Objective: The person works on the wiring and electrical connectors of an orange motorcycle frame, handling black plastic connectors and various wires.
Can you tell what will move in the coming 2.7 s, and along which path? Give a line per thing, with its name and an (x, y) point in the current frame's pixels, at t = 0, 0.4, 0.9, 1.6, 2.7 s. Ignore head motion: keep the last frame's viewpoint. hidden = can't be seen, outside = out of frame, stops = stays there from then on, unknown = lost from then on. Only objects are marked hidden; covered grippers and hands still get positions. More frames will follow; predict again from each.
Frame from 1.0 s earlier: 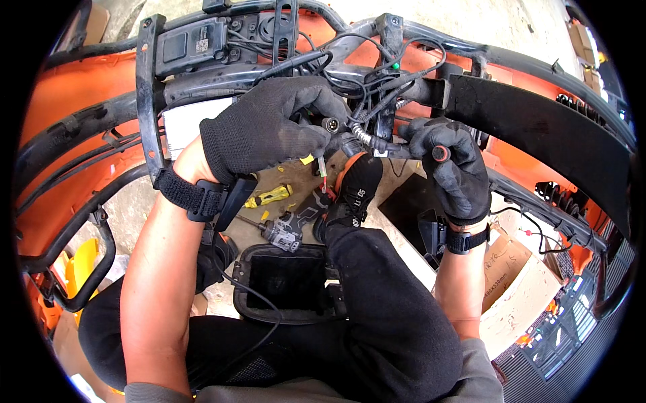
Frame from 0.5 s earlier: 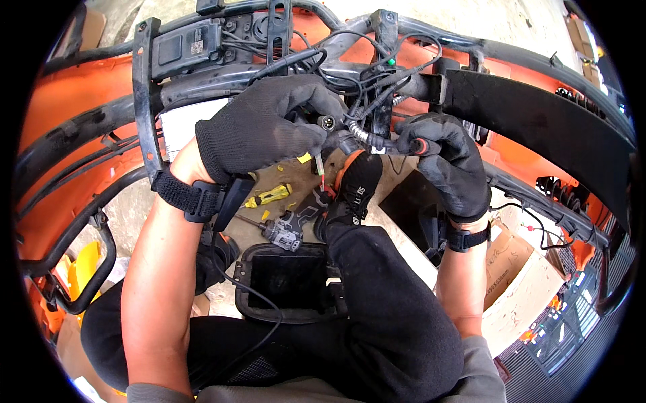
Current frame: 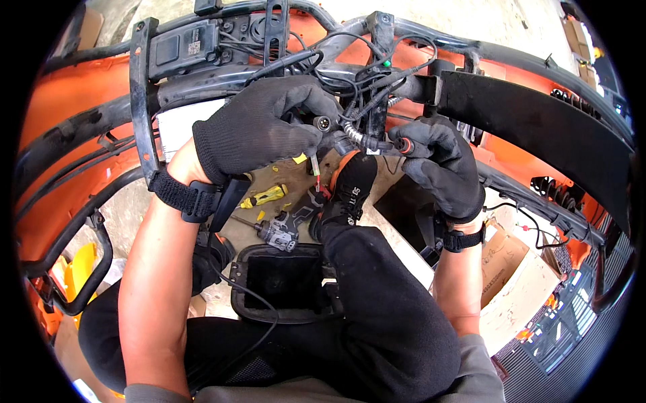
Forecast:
black round connector with red ring: (408, 146) (409, 149) (410, 148) (408, 148) (392, 158)

